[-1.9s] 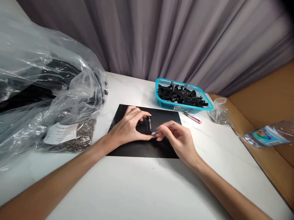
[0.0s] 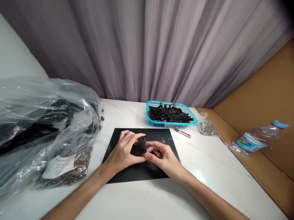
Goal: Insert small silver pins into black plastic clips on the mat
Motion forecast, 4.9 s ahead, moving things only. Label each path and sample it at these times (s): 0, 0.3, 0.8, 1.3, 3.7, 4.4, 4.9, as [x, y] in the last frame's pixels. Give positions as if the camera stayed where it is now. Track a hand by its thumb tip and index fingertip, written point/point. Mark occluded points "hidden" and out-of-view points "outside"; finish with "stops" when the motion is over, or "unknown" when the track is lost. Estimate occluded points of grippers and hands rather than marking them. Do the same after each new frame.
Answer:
left hand: [144, 151]/[146, 137] [145, 148]/[144, 135] [141, 137]/[142, 135] [131, 129]/[134, 128] [128, 134]/[129, 137] [70, 129]/[70, 136] [20, 135]/[2, 125]
right hand: [145, 154]/[143, 145] [147, 151]/[145, 144] [150, 147]/[149, 141] [168, 114]/[167, 117] [162, 134]/[158, 134] [164, 138]/[165, 142] [163, 139]/[164, 143]

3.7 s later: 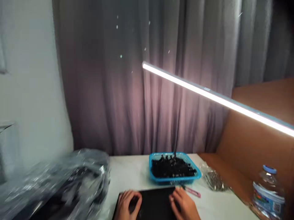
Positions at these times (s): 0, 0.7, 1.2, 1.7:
left hand: [141, 199]/[141, 204] [98, 196]/[95, 205] [53, 207]/[44, 196] [82, 165]/[80, 159]
right hand: [173, 196]/[169, 196] [177, 201]/[180, 208] [177, 204]/[179, 209] [173, 206]/[176, 212]

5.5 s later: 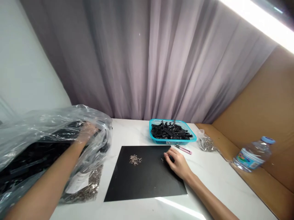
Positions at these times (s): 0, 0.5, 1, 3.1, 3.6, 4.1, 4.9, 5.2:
handful of black plastic clips: hidden hidden [79, 135] hidden [125, 142] [137, 135] [147, 138] [148, 139]
right hand: [165, 154]/[166, 160] [167, 152]/[168, 159] [167, 154]/[169, 161] [167, 157]/[168, 162] [165, 160]/[166, 166] [162, 161]/[163, 167] [162, 161]/[162, 165] [162, 161]/[162, 165]

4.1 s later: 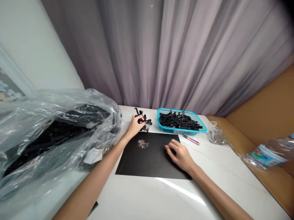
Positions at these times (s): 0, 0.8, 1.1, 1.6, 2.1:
handful of black plastic clips: [143, 121] [152, 124] [153, 126] [149, 127] [149, 127]
black plastic clip: [95, 207] [95, 207] [95, 207] [95, 207] [100, 192]
left hand: [145, 122]/[144, 121] [155, 130]/[155, 122] [157, 132]/[156, 119] [151, 119]/[150, 117] [97, 192]/[101, 189]

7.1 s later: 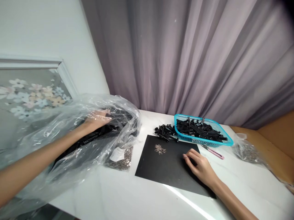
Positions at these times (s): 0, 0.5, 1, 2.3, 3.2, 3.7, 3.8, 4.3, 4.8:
handful of black plastic clips: [102, 127] [87, 132] hidden [150, 119] [151, 124] [154, 130] [154, 130] [155, 126] [153, 127]
left hand: [112, 117]/[110, 114] [97, 124]/[94, 127] unknown

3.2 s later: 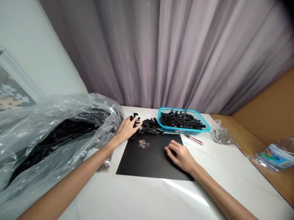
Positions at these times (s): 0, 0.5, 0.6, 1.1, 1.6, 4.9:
handful of black plastic clips: [136, 122] [139, 128] [139, 129] [140, 124] [138, 125] [131, 127]
left hand: [142, 124]/[139, 122] [144, 134]/[143, 121] [143, 135]/[141, 120] [143, 124]/[141, 116] [140, 127]/[139, 122] [115, 118]/[114, 114]

